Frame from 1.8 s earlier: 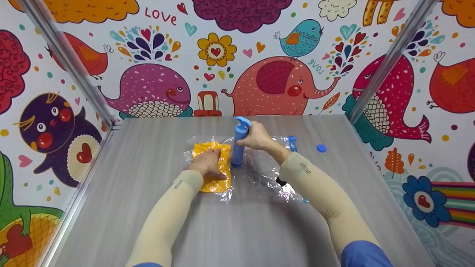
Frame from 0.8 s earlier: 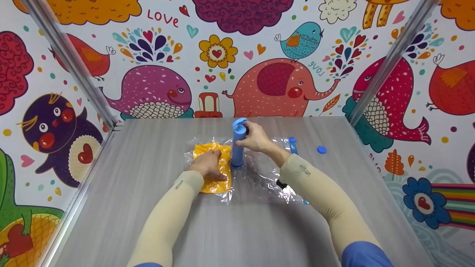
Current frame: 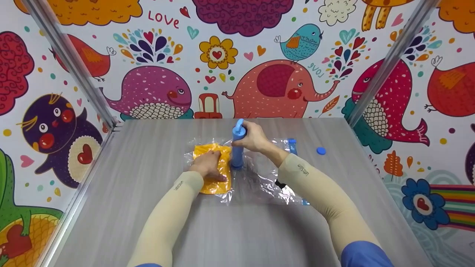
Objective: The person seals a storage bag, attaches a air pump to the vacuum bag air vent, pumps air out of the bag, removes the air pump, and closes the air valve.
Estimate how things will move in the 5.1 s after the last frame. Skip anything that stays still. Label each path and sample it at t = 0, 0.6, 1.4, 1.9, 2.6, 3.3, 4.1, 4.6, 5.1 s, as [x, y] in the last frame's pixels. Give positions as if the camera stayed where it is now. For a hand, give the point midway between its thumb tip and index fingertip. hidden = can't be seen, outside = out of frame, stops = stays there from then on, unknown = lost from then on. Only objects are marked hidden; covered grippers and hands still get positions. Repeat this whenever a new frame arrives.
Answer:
blue hand air pump: [237, 145] [238, 145] [236, 146] [237, 145] [239, 140] [254, 131] [281, 128] [303, 129] [315, 134]
right hand: [233, 140] [233, 138] [231, 139] [234, 139] [237, 132] [252, 125] [280, 122] [304, 123] [316, 126]

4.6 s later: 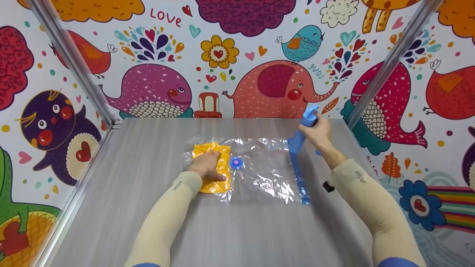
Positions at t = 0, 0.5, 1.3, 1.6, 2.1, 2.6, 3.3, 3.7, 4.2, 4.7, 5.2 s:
blue hand air pump: [303, 130] [315, 135] [340, 139] [345, 143] [349, 146] stops
right hand: [304, 123] [316, 126] [343, 131] [350, 133] [356, 136] [352, 143] [348, 148] [348, 150] [346, 152] [341, 170] [327, 172]

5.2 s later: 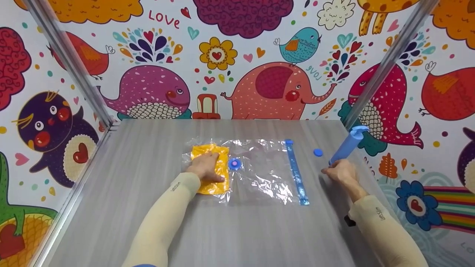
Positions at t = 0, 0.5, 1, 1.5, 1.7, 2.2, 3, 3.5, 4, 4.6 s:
round blue valve cap: [318, 152] [318, 152] hidden hidden hidden hidden [309, 152] [299, 148] [286, 146] [264, 147]
right hand: [325, 173] [315, 159] [309, 149] [310, 154] [312, 159] [313, 158] [306, 156] [294, 151] [282, 149] [261, 152]

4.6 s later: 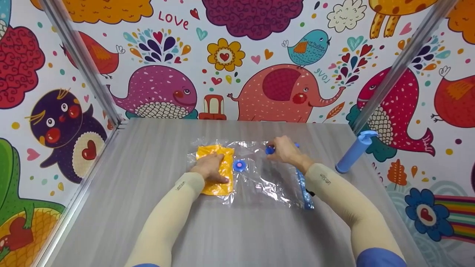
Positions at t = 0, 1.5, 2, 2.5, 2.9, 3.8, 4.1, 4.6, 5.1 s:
round blue valve cap: [269, 150] [241, 161] stops
right hand: [266, 155] [238, 168] [238, 170] [238, 170] [238, 169] [237, 166] [237, 169] stops

